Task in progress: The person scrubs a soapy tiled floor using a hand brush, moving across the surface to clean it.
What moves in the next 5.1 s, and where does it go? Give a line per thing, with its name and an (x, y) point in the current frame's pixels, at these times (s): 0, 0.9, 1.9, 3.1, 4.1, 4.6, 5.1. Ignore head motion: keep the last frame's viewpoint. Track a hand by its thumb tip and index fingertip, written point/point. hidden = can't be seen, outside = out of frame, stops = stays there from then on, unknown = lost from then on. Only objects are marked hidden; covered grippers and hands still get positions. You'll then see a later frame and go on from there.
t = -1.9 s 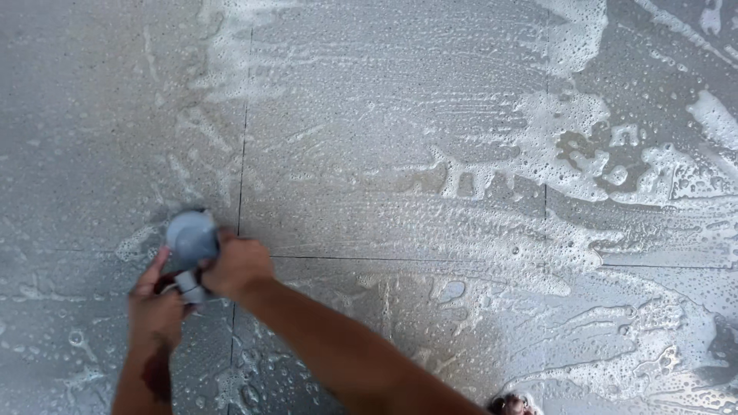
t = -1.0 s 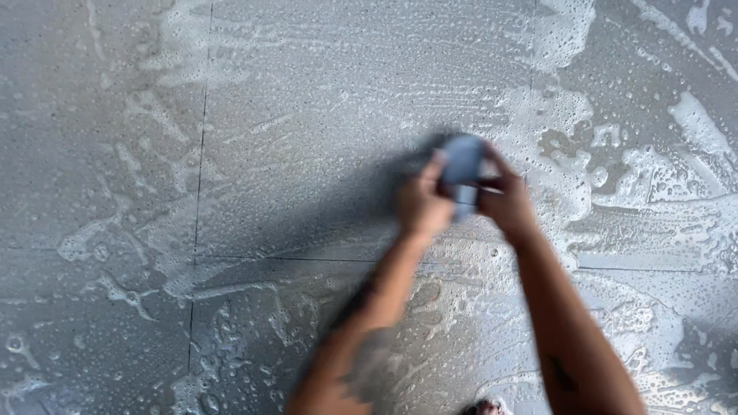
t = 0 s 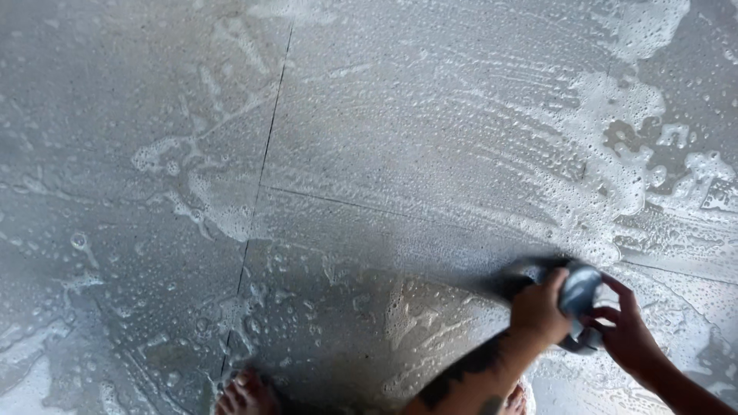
gray-blue hand scrub brush: (579, 302) (271, 257) (666, 17) outside outside outside outside
left hand: (575, 321)/(569, 278) (265, 290)/(251, 244) (593, 48)/outside unknown
right hand: (582, 329)/(600, 284) (294, 280)/(300, 231) (632, 58)/(672, 30) (658, 8)/(658, 2) outside outside outside

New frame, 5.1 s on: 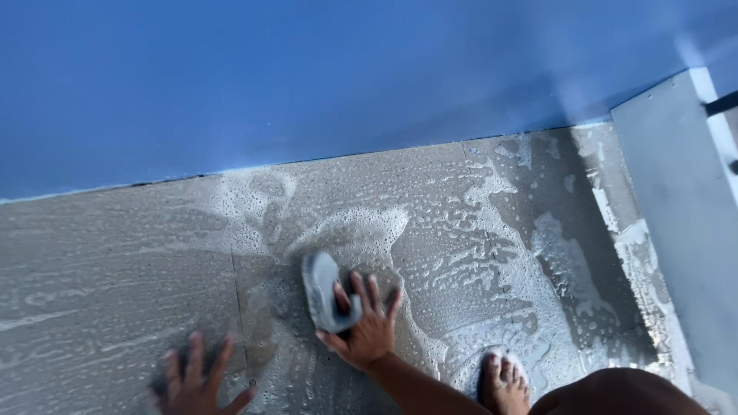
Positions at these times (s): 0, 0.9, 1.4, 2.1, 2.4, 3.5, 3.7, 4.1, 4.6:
gray-blue hand scrub brush: (326, 292) (351, 296) (339, 285) (409, 239) (353, 215) (378, 185) (496, 174) (435, 193) (216, 266)
left hand: (260, 394)/(229, 343) (348, 311)/(335, 305) (325, 300)/(316, 300) (411, 239)/(397, 246) (354, 216)/(348, 221) (384, 195)/(374, 201) (499, 178)/(483, 177) (442, 198)/(427, 201) (220, 281)/(202, 287)
right hand: (319, 339)/(337, 286) (362, 312)/(369, 298) (340, 301)/(356, 302) (423, 249)/(422, 250) (362, 224)/(369, 214) (399, 193)/(396, 176) (506, 181)/(514, 161) (454, 212)/(452, 188) (237, 286)/(232, 247)

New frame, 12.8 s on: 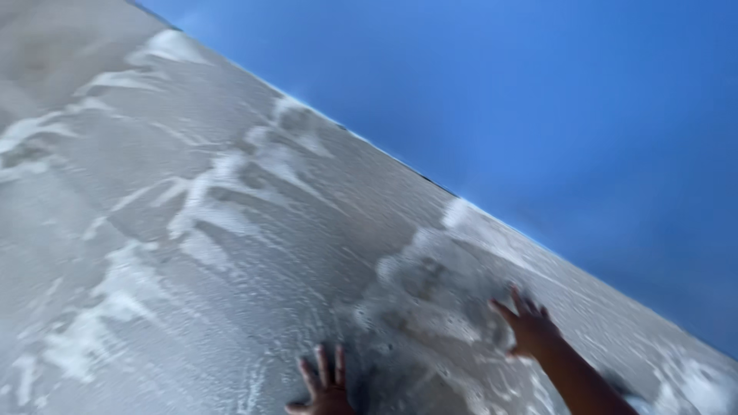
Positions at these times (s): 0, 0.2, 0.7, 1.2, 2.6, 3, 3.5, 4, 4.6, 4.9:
gray-blue hand scrub brush: (623, 398) (623, 398) (623, 398) (621, 402) outside outside (606, 400) outside outside outside
left hand: (290, 411)/(310, 358) (367, 402)/(335, 323) (335, 379)/(358, 309) (439, 341)/(419, 298) (453, 361)/(449, 333) (454, 359)/(450, 332) (463, 384)/(460, 339) outside outside outside
right hand: (512, 363)/(493, 304) (509, 353)/(493, 293) (670, 343)/(676, 336) outside outside outside (615, 413)/(635, 386) outside/(592, 413) outside outside/(634, 412)

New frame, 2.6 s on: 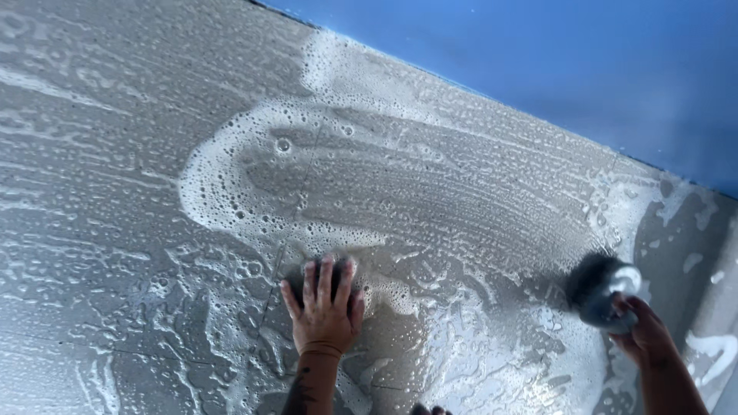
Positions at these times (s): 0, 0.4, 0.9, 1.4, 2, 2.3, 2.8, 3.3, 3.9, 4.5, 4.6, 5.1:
gray-blue hand scrub brush: (609, 295) (566, 276) (534, 285) (498, 321) (545, 301) (540, 307) (260, 223) (494, 280) (421, 276) (378, 306) (447, 305) (534, 353)
left hand: (362, 300)/(350, 269) (361, 299)/(350, 268) (378, 322)/(364, 276) (485, 364)/(476, 334) (534, 347)/(529, 324) (522, 345)/(525, 324) (271, 266)/(241, 242) (481, 324)/(486, 286) (410, 325)/(408, 278) (391, 368)/(365, 304) (453, 372)/(435, 314) (524, 398)/(531, 356)
right hand: (611, 296)/(613, 298) (577, 289)/(597, 268) (540, 284)/(560, 251) (490, 323)/(519, 296) (541, 304)/(564, 279) (541, 307)/(557, 275) (274, 224)/(283, 184) (485, 286)/(507, 255) (424, 295)/(426, 280) (391, 336)/(397, 284) (454, 327)/(461, 285) (535, 372)/(543, 341)

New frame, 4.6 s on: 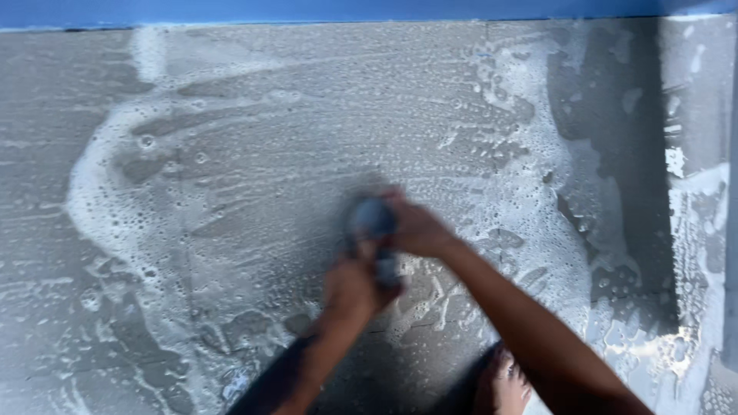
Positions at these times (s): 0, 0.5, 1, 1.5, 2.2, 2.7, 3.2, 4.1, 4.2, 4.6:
gray-blue hand scrub brush: (375, 234) (490, 255) (190, 346) (330, 193) (344, 180) (345, 178) (345, 167) (330, 287) (334, 292) (331, 325)
left hand: (403, 297)/(371, 249) (488, 301)/(482, 256) (215, 382)/(179, 325) (333, 230)/(321, 180) (342, 219)/(353, 173) (341, 209)/(350, 170) (349, 210)/(343, 160) (341, 322)/(333, 290) (347, 329)/(337, 293) (347, 368)/(334, 336)
right hand: (375, 248)/(380, 209) (500, 274)/(503, 241) (196, 350)/(210, 301) (417, 269)/(416, 226) (431, 250)/(441, 205) (440, 240)/(460, 198) (443, 241)/(465, 199) (415, 334)/(435, 308) (412, 331)/(434, 305) (414, 331)/(426, 304)

